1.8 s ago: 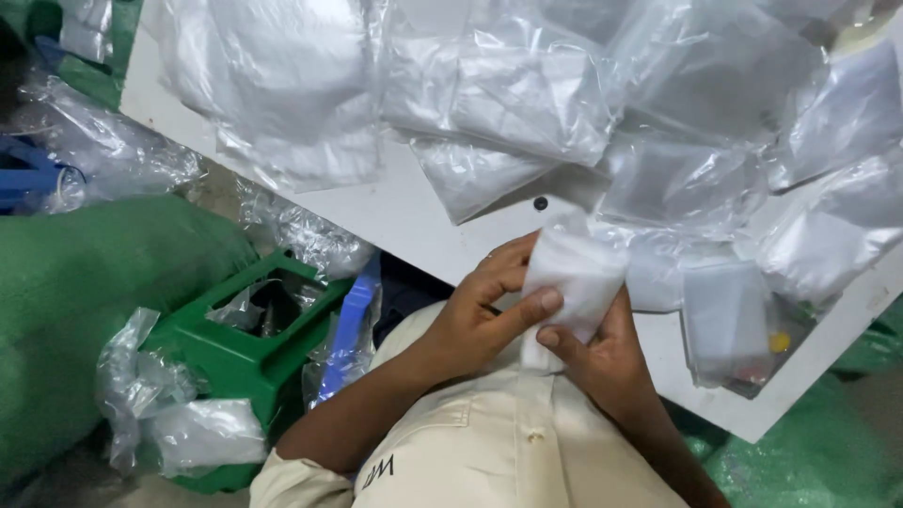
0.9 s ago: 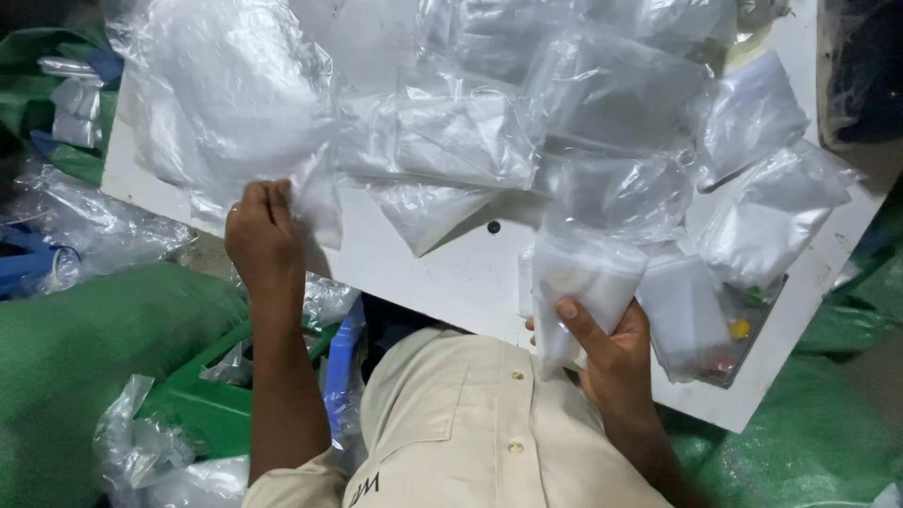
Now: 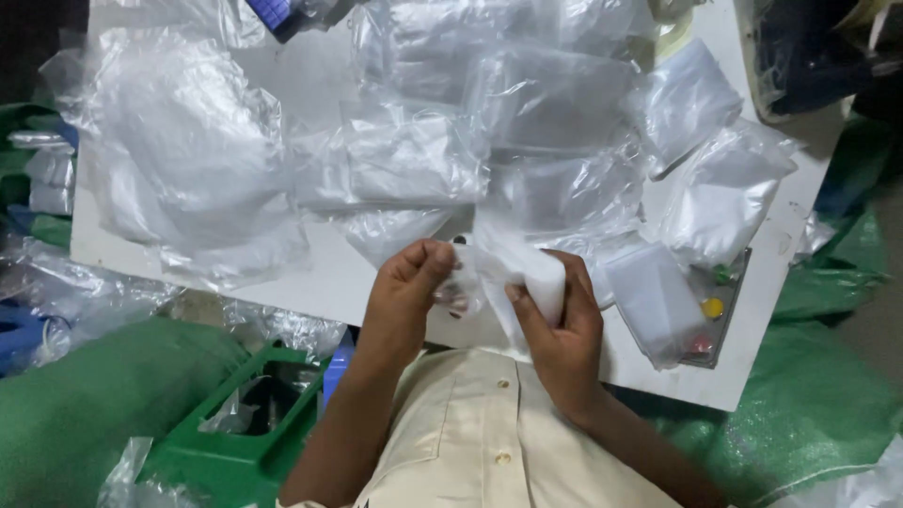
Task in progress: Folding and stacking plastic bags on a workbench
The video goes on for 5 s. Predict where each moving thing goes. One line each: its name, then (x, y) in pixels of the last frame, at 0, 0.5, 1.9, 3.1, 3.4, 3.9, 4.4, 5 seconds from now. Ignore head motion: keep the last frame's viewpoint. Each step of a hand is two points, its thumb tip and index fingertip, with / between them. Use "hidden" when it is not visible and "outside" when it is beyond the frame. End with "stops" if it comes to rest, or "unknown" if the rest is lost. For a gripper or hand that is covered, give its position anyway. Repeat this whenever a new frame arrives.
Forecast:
folded bundle of plastic bags: (525, 279) (513, 265) (478, 106) stops
folded bundle of plastic bags: (656, 301) (656, 301) (654, 295) (558, 273) (592, 262) (587, 263) (507, 277) (498, 283)
clear plastic bag: (463, 279) (477, 245) (478, 106) stops
clear plastic bag: hidden hidden hidden (229, 219) (250, 212) (261, 249) (451, 275) (438, 253)
left hand: (450, 244)/(462, 253) (523, 276)/(518, 270) (402, 391)/(408, 361) (286, 251)/(255, 248) (235, 223)/(236, 229) (240, 246)/(244, 256) (432, 237)/(452, 261) (499, 282)/(493, 279)
right hand: (510, 286)/(523, 276) (523, 281)/(527, 248) (660, 291)/(687, 272) (535, 289)/(543, 258) (565, 276)/(601, 243) (557, 281)/(584, 253) (484, 293)/(497, 267) (501, 308)/(507, 267)

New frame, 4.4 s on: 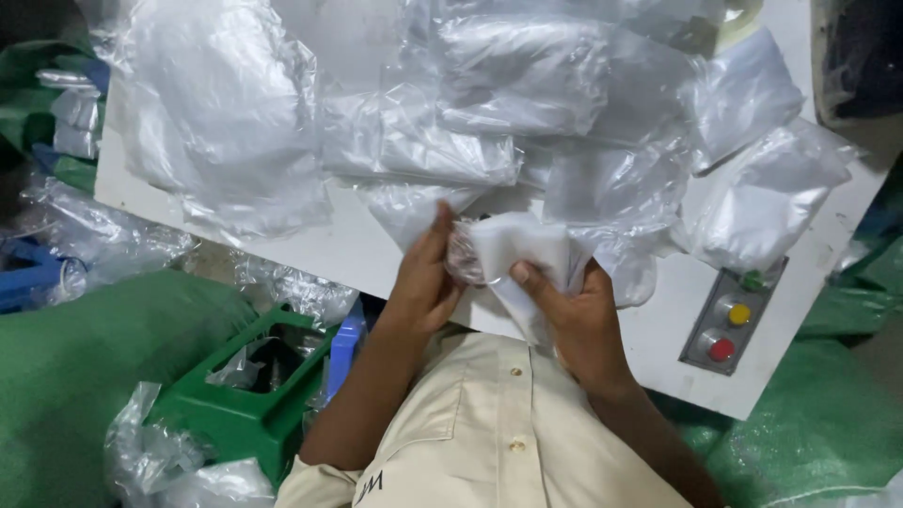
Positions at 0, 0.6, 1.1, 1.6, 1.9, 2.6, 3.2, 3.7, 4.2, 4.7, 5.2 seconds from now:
folded bundle of plastic bags: (529, 261) (525, 267) (524, 167) (536, 37) stops
small packet of plastic bags: (624, 265) (624, 265) (624, 265) (585, 270) (586, 290) hidden hidden hidden hidden hidden hidden
shiny packet of plastic bags: (765, 200) (765, 200) (765, 200) (765, 200) (765, 200) (706, 254) (625, 280) (612, 277) (614, 280) (619, 301) (595, 329)
bluish packet of plastic bags: (742, 96) (742, 96) (742, 96) (742, 96) (742, 96) (742, 96) (742, 96) (741, 90) outside hidden hidden
clear plastic bag: (473, 254) (463, 230) (527, 181) (580, 43) (580, 43) hidden hidden hidden hidden hidden hidden
left hand: (457, 213)/(476, 239) (527, 263)/(521, 259) (596, 316)/(587, 290) (544, 257)/(541, 238) (574, 318)/(555, 242) (540, 41)/outside (600, 272)/(598, 247) (623, 270)/(627, 230) (629, 267)/(639, 228) (632, 299)/(634, 290) (616, 307)/(612, 291)
right hand: (508, 274)/(523, 249) (525, 291)/(534, 249) (557, 235)/(548, 219) (618, 274)/(650, 276) (624, 310)/(623, 312) (784, 236)/(786, 241) (653, 280)/(671, 288) (748, 131)/(744, 172) outside (619, 336)/(678, 302) (631, 323)/(636, 303)

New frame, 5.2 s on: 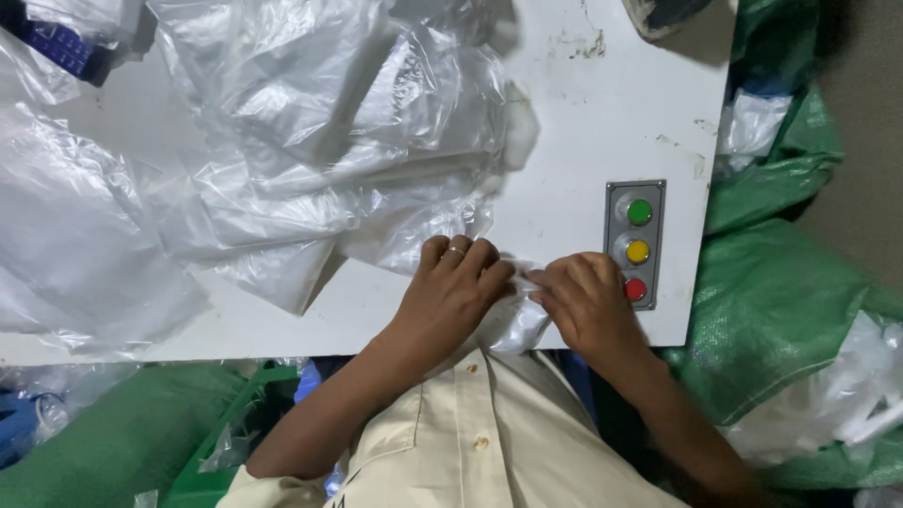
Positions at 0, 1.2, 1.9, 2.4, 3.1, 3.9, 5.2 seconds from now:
shiny packet of plastic bags: (514, 308) (536, 240) (627, 255) hidden hidden hidden hidden
white bundle of plastic bags: hidden hidden hidden hidden outside (612, 207) (524, 365)
left hand: (510, 289)/(502, 274) (533, 265)/(531, 269) (553, 264)/(552, 236) outside outside (522, 341)/(536, 315) (484, 426)/(455, 438)
right hand: (532, 298)/(532, 276) (729, 20)/(746, 51) (660, 229)/(682, 211) (663, 102)/(661, 84) outside (605, 241)/(626, 233) (551, 374)/(554, 324)

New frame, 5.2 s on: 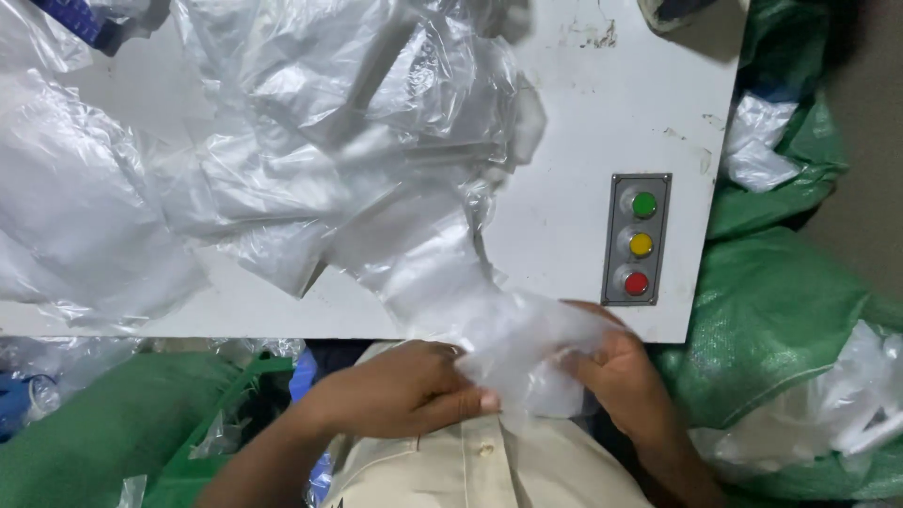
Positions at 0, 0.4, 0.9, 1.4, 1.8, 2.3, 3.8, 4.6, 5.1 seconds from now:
white bundle of plastic bags: (529, 346) (497, 374) (549, 242) (497, 258) (494, 207) (463, 229) (413, 271) (419, 275) (441, 236)
clear plastic bag: hidden hidden hidden hidden hidden (82, 248) (349, 273) (359, 226) (435, 231)
left hand: (488, 401)/(457, 415) (494, 402)/(487, 326) (527, 280)/(509, 214) (482, 289)/(441, 198) (172, 319)/(171, 327) (124, 263)/(123, 272) (318, 247)/(355, 263) (409, 255)/(398, 245) (496, 301)/(476, 294)
right hand: (555, 358)/(559, 309) (536, 362)/(509, 336) (542, 283)/(567, 267) (492, 285)/(478, 272) (467, 238)/(485, 203) (449, 260)/(462, 234) (408, 293)/(416, 273) (427, 304)/(428, 250) (512, 302)/(495, 326)

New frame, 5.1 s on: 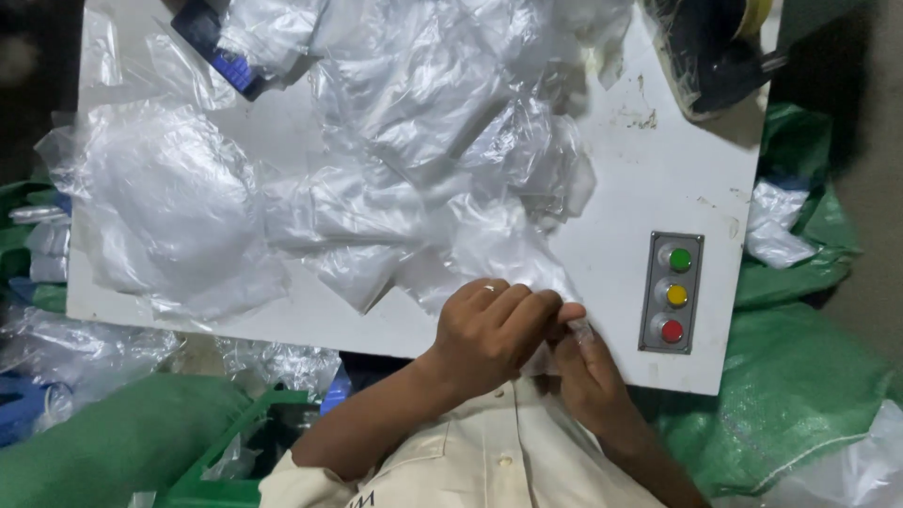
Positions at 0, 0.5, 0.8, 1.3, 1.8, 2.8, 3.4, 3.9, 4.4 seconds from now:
white bundle of plastic bags: (515, 261) (621, 274) stops
white bundle of plastic bags: (483, 291) (483, 291) (483, 291) (483, 291) (483, 291) (494, 303) (532, 250) (499, 349) (488, 314)
clear plastic bag: (511, 257) (621, 274) stops
left hand: (570, 310)/(548, 307) (490, 307)/(478, 320) (437, 286)/(388, 296) (427, 298)/(397, 303) (437, 291)/(407, 293) (482, 306)/(407, 262) (521, 276)/(493, 255) (468, 355)/(443, 382) (466, 335)/(477, 310)
right hand: (560, 331)/(542, 353) (672, 291)/(680, 274) (689, 334)/(707, 320) unknown

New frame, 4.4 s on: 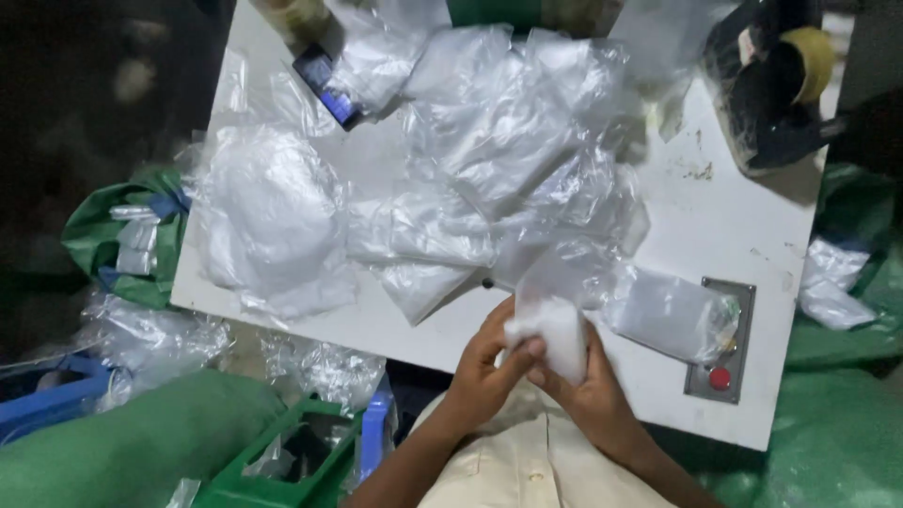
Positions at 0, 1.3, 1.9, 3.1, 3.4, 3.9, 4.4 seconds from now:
white bundle of plastic bags: (547, 332) (526, 313) (543, 336) (528, 310) (544, 320) (519, 335) (528, 338)
left hand: (534, 344)/(544, 323) (493, 304)/(489, 316) (516, 334)/(494, 328) (585, 355)/(577, 339) (542, 337)/(542, 308) (517, 313)/(505, 297) (529, 337)/(523, 334)
right hand: (533, 368)/(566, 314) (525, 330)/(530, 314) (535, 350)/(540, 328) (571, 347)/(566, 342) (563, 325)/(572, 307) (522, 376)/(527, 334) (540, 378)/(550, 328)

